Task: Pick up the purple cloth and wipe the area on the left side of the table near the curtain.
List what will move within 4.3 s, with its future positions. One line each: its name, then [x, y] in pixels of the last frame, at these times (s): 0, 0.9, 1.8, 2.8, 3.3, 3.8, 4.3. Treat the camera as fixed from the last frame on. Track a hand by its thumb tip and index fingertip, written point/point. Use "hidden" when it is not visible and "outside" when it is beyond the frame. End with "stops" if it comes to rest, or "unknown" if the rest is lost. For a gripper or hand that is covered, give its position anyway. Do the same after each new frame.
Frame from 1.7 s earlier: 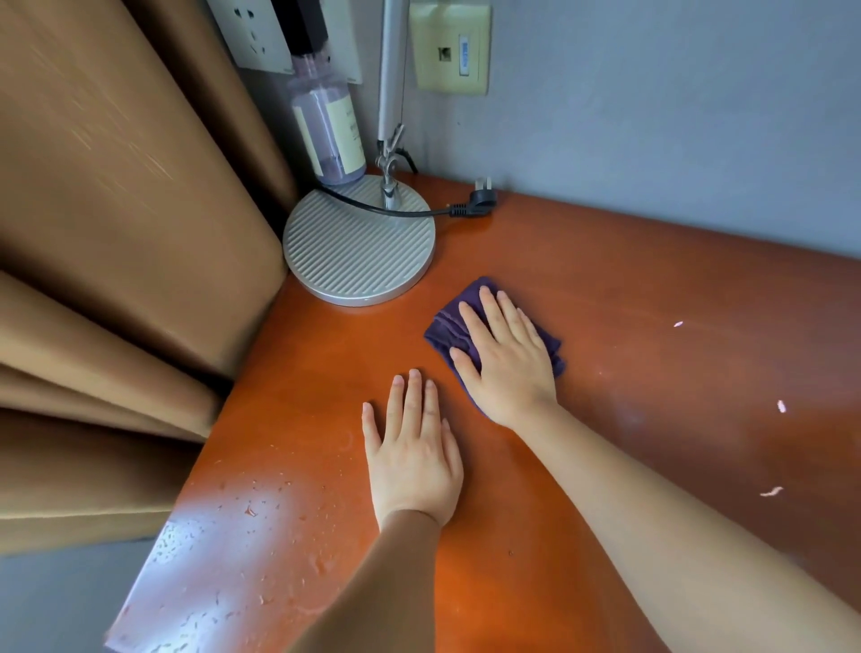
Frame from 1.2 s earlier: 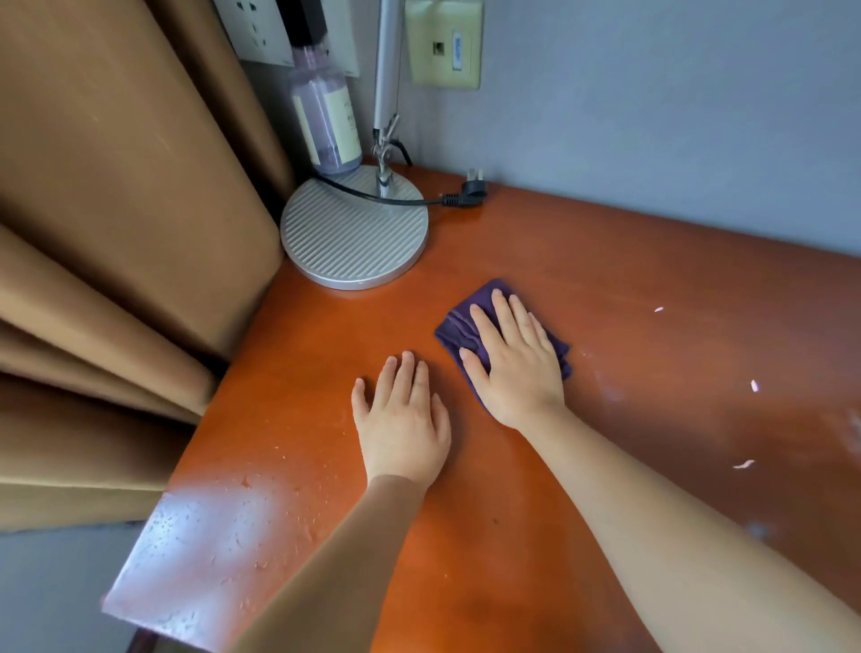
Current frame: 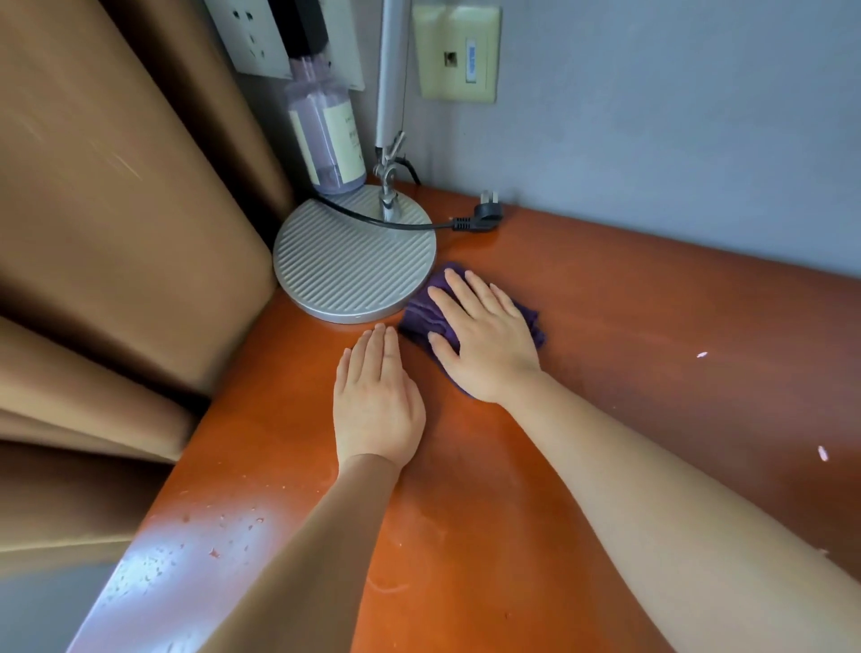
purple cloth: [464, 320] [469, 335] [502, 325] [518, 280] [513, 247] [505, 246] [501, 264]
left hand: [394, 368]/[384, 334] [395, 366]/[383, 340] [411, 369]/[405, 352] [448, 319]/[440, 295] [448, 318]/[440, 298] [443, 319]/[433, 297] [444, 321]/[432, 299]
right hand: [433, 329]/[434, 285] [442, 356]/[436, 317] [477, 342]/[468, 302] [493, 289]/[486, 248] [488, 258]/[487, 218] [480, 256]/[477, 219] [478, 279]/[467, 240]

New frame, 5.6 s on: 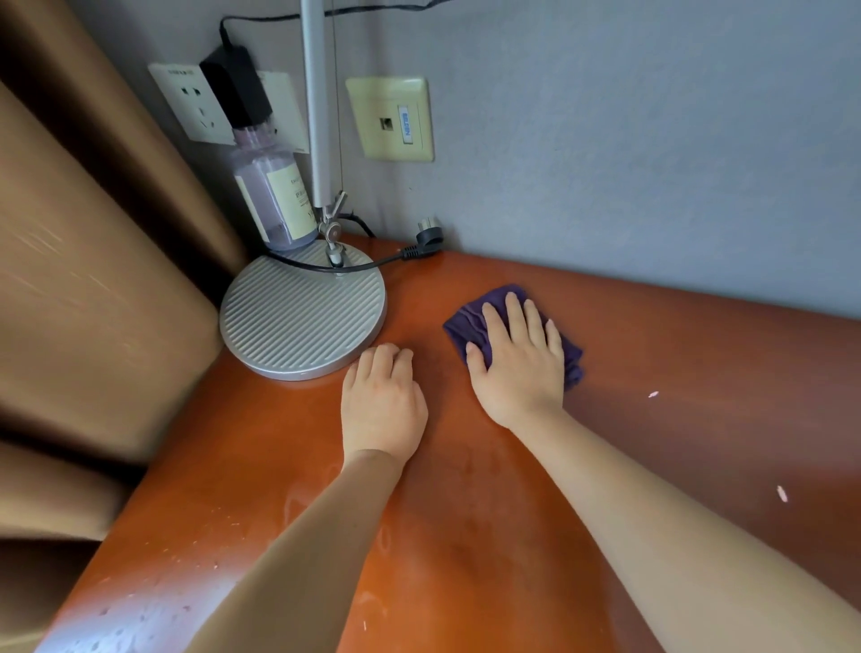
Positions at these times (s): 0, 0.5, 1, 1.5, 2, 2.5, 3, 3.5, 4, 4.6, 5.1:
purple cloth: [510, 339] [518, 297] [530, 356] [551, 330] [565, 314] [565, 349] [551, 312] [568, 400] [566, 388] [579, 431] [576, 499]
left hand: [401, 378]/[400, 366] [402, 372]/[401, 361] [406, 372]/[408, 363] [421, 370]/[424, 358] [467, 363]/[466, 340] [468, 361]/[461, 338] [471, 360]/[462, 335] [466, 364]/[464, 341] [469, 364]/[473, 341] [561, 393]/[578, 349] [556, 476]/[540, 434]
right hand: [473, 342]/[488, 300] [487, 301]/[498, 264] [491, 357]/[506, 322] [514, 330]/[529, 288] [531, 314]/[544, 275] [528, 352]/[541, 310] [515, 315]/[529, 275] [531, 411]/[533, 365] [530, 393]/[539, 338] [550, 445]/[586, 370] [546, 541]/[570, 436]

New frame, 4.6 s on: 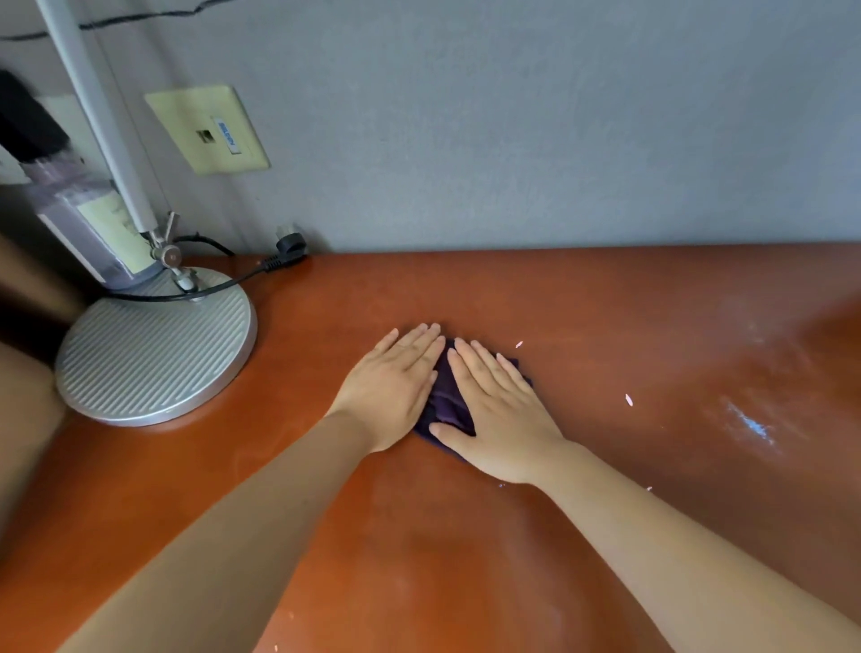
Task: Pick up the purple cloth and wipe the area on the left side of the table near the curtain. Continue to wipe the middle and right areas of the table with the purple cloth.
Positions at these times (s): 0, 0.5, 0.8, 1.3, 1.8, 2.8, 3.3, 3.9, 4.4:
purple cloth: [457, 393] [463, 455] [456, 430] [460, 503] [466, 480] [485, 478] outside outside outside
left hand: [435, 363]/[444, 319] [439, 439]/[428, 406] [440, 421]/[431, 360] [440, 508]/[427, 444] [442, 482]/[430, 416] [467, 478]/[452, 412] outside/[472, 621] outside/[492, 623] outside/[513, 642]
right hand: [432, 413]/[453, 336] [441, 501]/[447, 399] [436, 472]/[438, 370] [445, 550]/[453, 449] [449, 539]/[445, 420] [477, 483]/[469, 414] outside/[523, 595] outside/[537, 609] outside/[551, 632]

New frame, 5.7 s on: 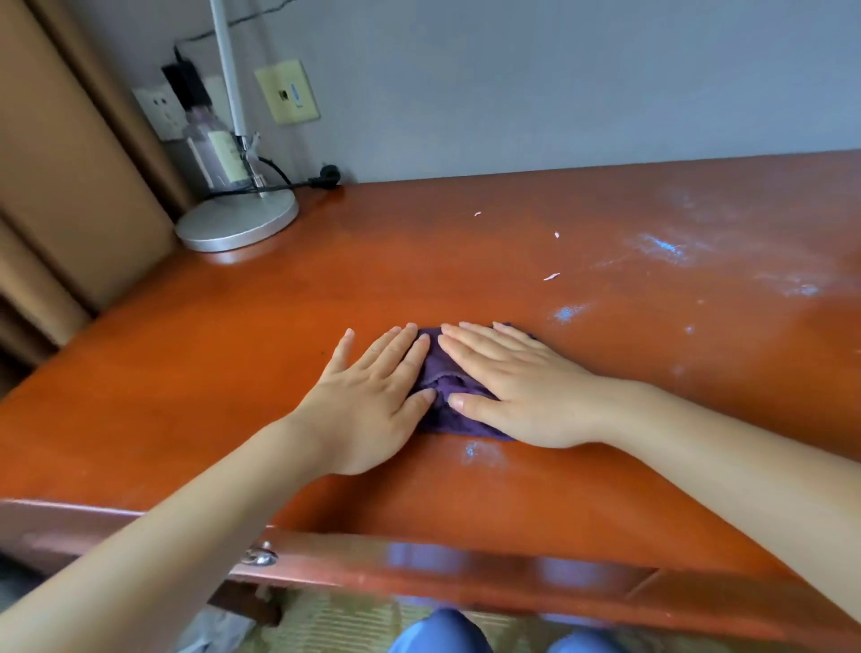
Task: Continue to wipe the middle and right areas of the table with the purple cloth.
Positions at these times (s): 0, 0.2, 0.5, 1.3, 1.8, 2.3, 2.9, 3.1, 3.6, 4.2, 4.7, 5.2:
purple cloth: [453, 382] [464, 437] [443, 397] [358, 373] [355, 440] [336, 373] [389, 459] [447, 471] [506, 481] [551, 477] [577, 412] [601, 384]
left hand: [429, 392]/[429, 321] [444, 466]/[436, 368] [415, 397]/[418, 341] [331, 367]/[337, 319] [330, 453]/[330, 373] [312, 369]/[312, 324] [362, 465]/[363, 381] [418, 501]/[418, 394] [488, 518]/[476, 398] [529, 480]/[512, 394] [554, 416]/[540, 347] [585, 386]/[569, 326]
right hand: [448, 391]/[433, 326] [458, 448]/[438, 368] [432, 405]/[425, 339] [345, 378]/[345, 320] [348, 451]/[336, 375] [323, 377]/[324, 322] [376, 483]/[370, 386] [441, 484]/[425, 393] [532, 525]/[487, 396] [555, 493]/[541, 394] [579, 421]/[567, 347] [607, 390]/[595, 328]

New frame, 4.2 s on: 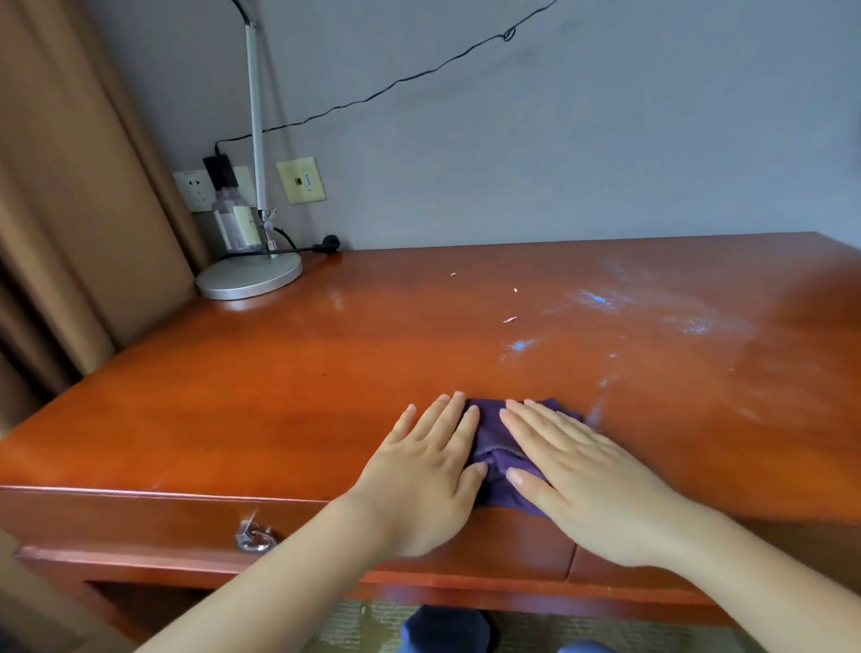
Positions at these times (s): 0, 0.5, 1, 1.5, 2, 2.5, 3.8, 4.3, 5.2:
purple cloth: [502, 454] [525, 412] [545, 394] [556, 429] [547, 407] [534, 363] [560, 441] [528, 357] [538, 372]
left hand: [485, 454]/[474, 397] [506, 414]/[496, 366] [531, 394]/[520, 352] [534, 428]/[531, 377] [531, 405]/[524, 360] [520, 362]/[514, 327] [555, 435]/[540, 384] [515, 356]/[513, 324] [523, 373]/[520, 338]
right hand: [503, 461]/[494, 391] [524, 416]/[516, 364] [547, 396]/[539, 353] [567, 440]/[550, 383] [551, 415]/[540, 365] [536, 366]/[528, 329] [555, 457]/[539, 390] [532, 364]/[526, 327] [544, 381]/[535, 339]

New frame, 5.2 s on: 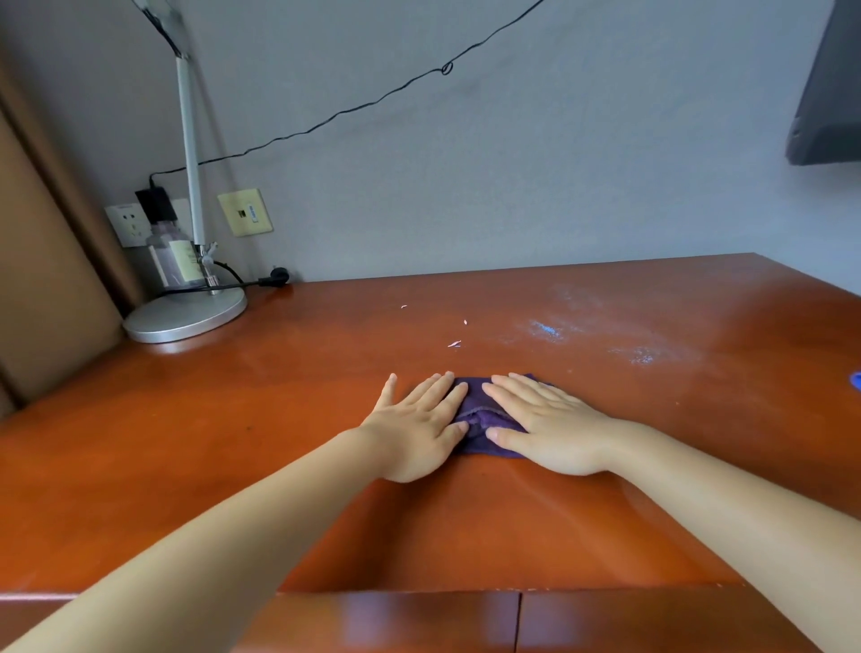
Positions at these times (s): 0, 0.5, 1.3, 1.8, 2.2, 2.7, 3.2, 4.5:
purple cloth: [482, 415] [469, 355] [471, 352] [475, 381] [470, 358] [463, 326] [459, 362] [370, 315]
left hand: [464, 418]/[464, 378] [457, 353]/[456, 328] [460, 351]/[456, 326] [460, 380]/[461, 349] [457, 355]/[456, 328] [452, 322]/[451, 303] [445, 362]/[442, 335] [358, 318]/[348, 302]
right hand: [486, 426]/[479, 378] [470, 359]/[469, 329] [470, 356]/[471, 328] [477, 390]/[476, 353] [469, 362]/[470, 332] [462, 328]/[465, 304] [466, 367]/[468, 337] [377, 318]/[377, 301]

